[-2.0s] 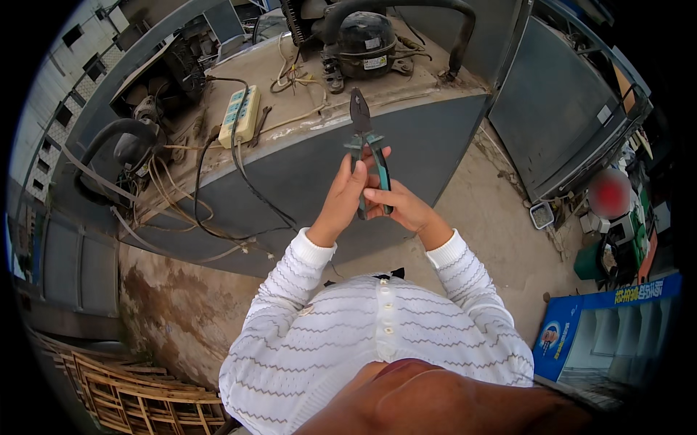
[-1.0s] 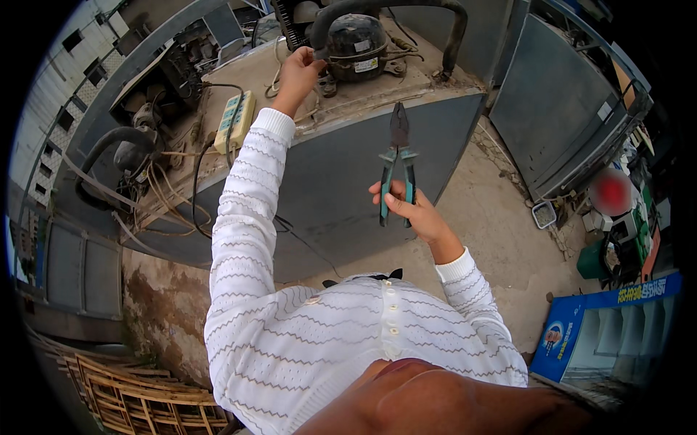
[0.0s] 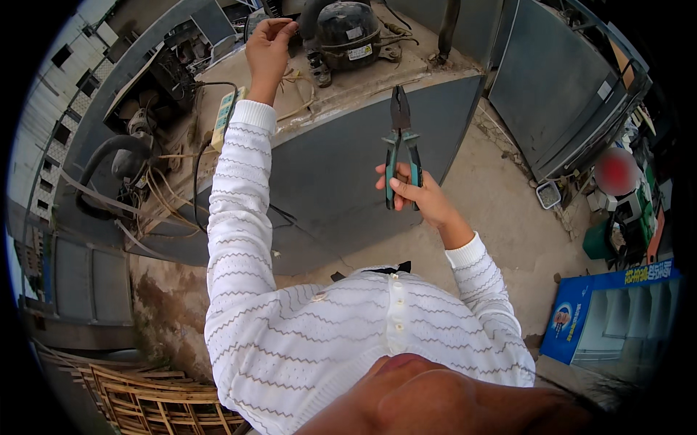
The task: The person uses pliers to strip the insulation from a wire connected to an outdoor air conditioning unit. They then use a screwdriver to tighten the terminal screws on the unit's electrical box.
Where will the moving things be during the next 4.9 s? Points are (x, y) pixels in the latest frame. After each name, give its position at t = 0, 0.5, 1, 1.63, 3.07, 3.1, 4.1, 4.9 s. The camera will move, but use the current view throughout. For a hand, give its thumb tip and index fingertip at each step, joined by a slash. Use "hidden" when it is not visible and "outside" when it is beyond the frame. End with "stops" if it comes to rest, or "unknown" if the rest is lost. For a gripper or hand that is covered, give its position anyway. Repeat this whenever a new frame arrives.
pliers with teal and black handles: (401, 138) (387, 138) (395, 121) (407, 135) (325, 78) (326, 77) (309, 72) (345, 75)
left hand: (294, 24)/(291, 23) (301, 19)/(307, 21) (329, 40)/(319, 32) (344, 40)/(322, 39) (310, 44)/(310, 30) (311, 44)/(310, 30) (306, 46)/(307, 31) (315, 28)/(301, 24)
right hand: (391, 180)/(381, 172) (383, 183)/(371, 175) (386, 166)/(376, 156) (397, 178)/(387, 169) (345, 115)/(318, 109) (345, 113)/(316, 107) (315, 78)/(288, 85) (360, 108)/(373, 84)

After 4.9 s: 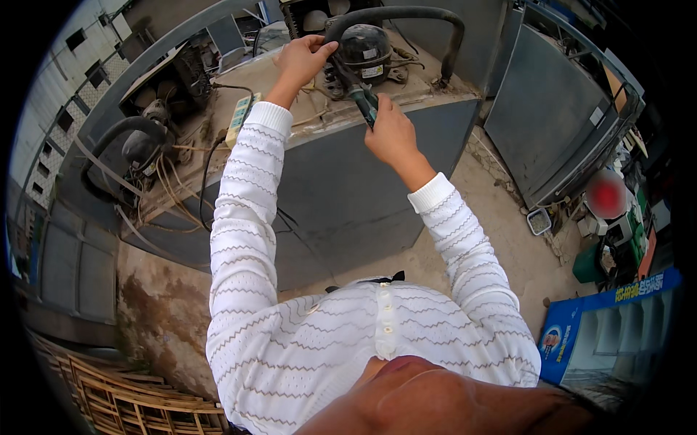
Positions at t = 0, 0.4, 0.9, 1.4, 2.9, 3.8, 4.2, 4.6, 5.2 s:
pliers with teal and black handles: (358, 90) (344, 90) (345, 97) (367, 85) (360, 118) (483, 148) (474, 115) (472, 100) (469, 106)
left hand: (335, 46)/(322, 40) (337, 44)/(322, 38) (331, 43)/(316, 37) (339, 46)/(328, 40) (333, 41)/(324, 41) (400, 50)/(387, 31) (417, 95)/(413, 87) (408, 97)/(404, 90) (436, 81)/(431, 72)
right hand: (369, 122)/(382, 101) (350, 119)/(335, 119) (338, 132)/(340, 126) (367, 100)/(364, 109) (359, 148)/(369, 135) (475, 166)/(462, 155) (483, 138)/(489, 124) (488, 117)/(490, 100) (464, 122)/(471, 127)

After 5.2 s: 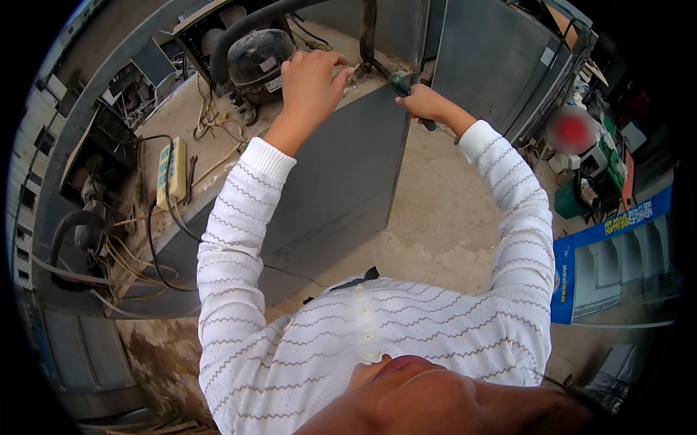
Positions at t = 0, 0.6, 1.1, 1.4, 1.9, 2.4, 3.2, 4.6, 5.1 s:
pliers with teal and black handles: (401, 83) (381, 88) (380, 90) (380, 86) (362, 167) (445, 150) (267, 135) (195, 188) (195, 188)
left hand: (350, 72)/(342, 63) (373, 47)/(354, 41) (370, 46)/(352, 39) (367, 45)/(353, 39) (373, 46)/(355, 37) (379, 48)/(347, 25) (187, 97)/(186, 95) (232, 81)/(227, 74) (227, 84)/(218, 78)
right hand: (399, 103)/(408, 105) (379, 95)/(369, 101) (367, 97)/(359, 102) (366, 92)/(358, 95) (364, 188)/(366, 187) (434, 169)/(416, 153) (296, 147)/(289, 118) (243, 83)/(248, 72) (231, 86)/(241, 75)

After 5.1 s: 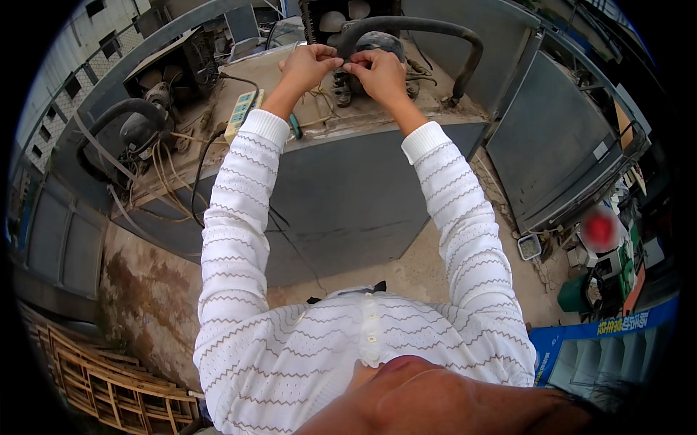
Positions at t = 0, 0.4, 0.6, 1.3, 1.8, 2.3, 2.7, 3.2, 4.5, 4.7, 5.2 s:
shorter black foam pipe insulation: (369, 24) (365, 24) (367, 24) (360, 26) (360, 25) (353, 12) (372, 20) (408, 24) (400, 25) (398, 24) (429, 60)
left hand: (337, 63)/(330, 55) (336, 65)/(333, 52) (335, 60)/(332, 49) (324, 39)/(331, 33) (346, 11)/(351, 7) (335, 24)/(333, 19) (351, 40)/(344, 38) (352, 41)/(343, 37) (367, 30)/(370, 21) (363, 23)/(370, 18) (362, 22)/(368, 18)
right hand: (344, 66)/(355, 61) (348, 68)/(355, 62) (354, 61)/(359, 56) (361, 51)/(366, 48) (378, 31)/(387, 25) (355, 20)/(366, 16) (374, 13)/(386, 16) (434, 19)/(441, 22) (376, 28)/(374, 28) (376, 30)/(375, 29) (426, 53)/(435, 49)

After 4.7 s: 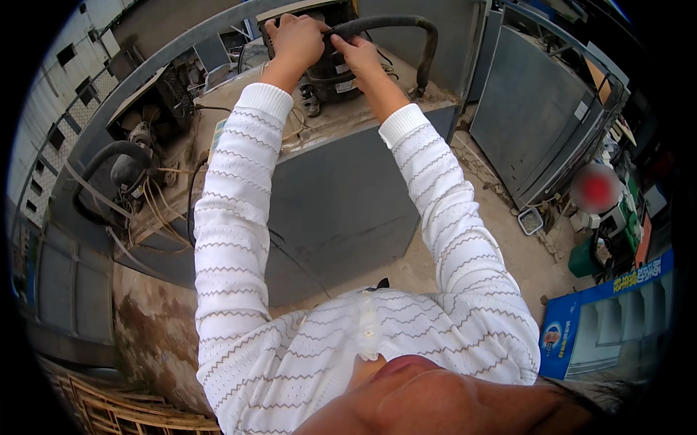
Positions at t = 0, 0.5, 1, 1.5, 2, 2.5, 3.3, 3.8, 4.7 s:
shorter black foam pipe insulation: (348, 28) (384, 54) (490, 71) (508, 161) (394, 277) stops
longer black foam pipe insulation: (432, 35) (432, 35) (432, 35) (432, 35) (432, 35) (430, 35) (431, 40) (448, 80) (452, 157)
left hand: (316, 34)/(323, 28) (315, 33)/(320, 28) (313, 33)/(319, 28) (368, 27)/(371, 18) (374, 21)/(372, 14) (372, 24)/(373, 23) (373, 22)/(369, 25) (377, 23)/(371, 24) (384, 17)/(379, 19)
right hand: (330, 38)/(329, 37) (382, 49)/(390, 44) (494, 80)/(500, 79) (506, 168)/(514, 174) (414, 58)/(413, 57) (380, 25)/(378, 23) (451, 77)/(452, 73) (462, 126)/(463, 130) (460, 208)/(459, 213)

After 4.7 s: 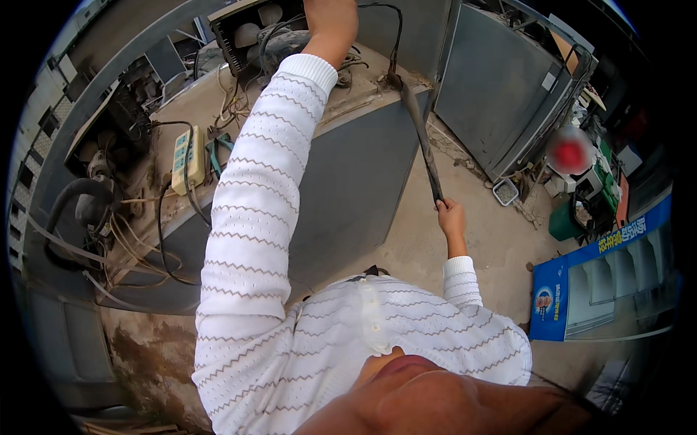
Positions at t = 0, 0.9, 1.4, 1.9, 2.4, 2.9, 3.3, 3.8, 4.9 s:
longer black foam pipe insulation: (424, 141) (451, 88) (428, 116) (403, 136) (388, 147) (381, 160) (424, 166) (444, 167) (444, 167)
left hand: (342, 3)/(336, 6) (342, 9)/(338, 12) (345, 9)/(340, 12) (335, 12)/(333, 12) (340, 11)/(334, 14) (332, 11)/(328, 12) (341, 13)/(334, 12) (333, 17)/(333, 2) (214, 161)/(207, 168)
right hand: (439, 192)/(438, 197) (459, 144)/(458, 118) (491, 144)/(486, 125) (374, 79)/(386, 71) (384, 80)/(386, 74) (376, 77)/(377, 75) (409, 94)/(411, 91) (444, 111)/(453, 108) (353, 200)/(347, 181)

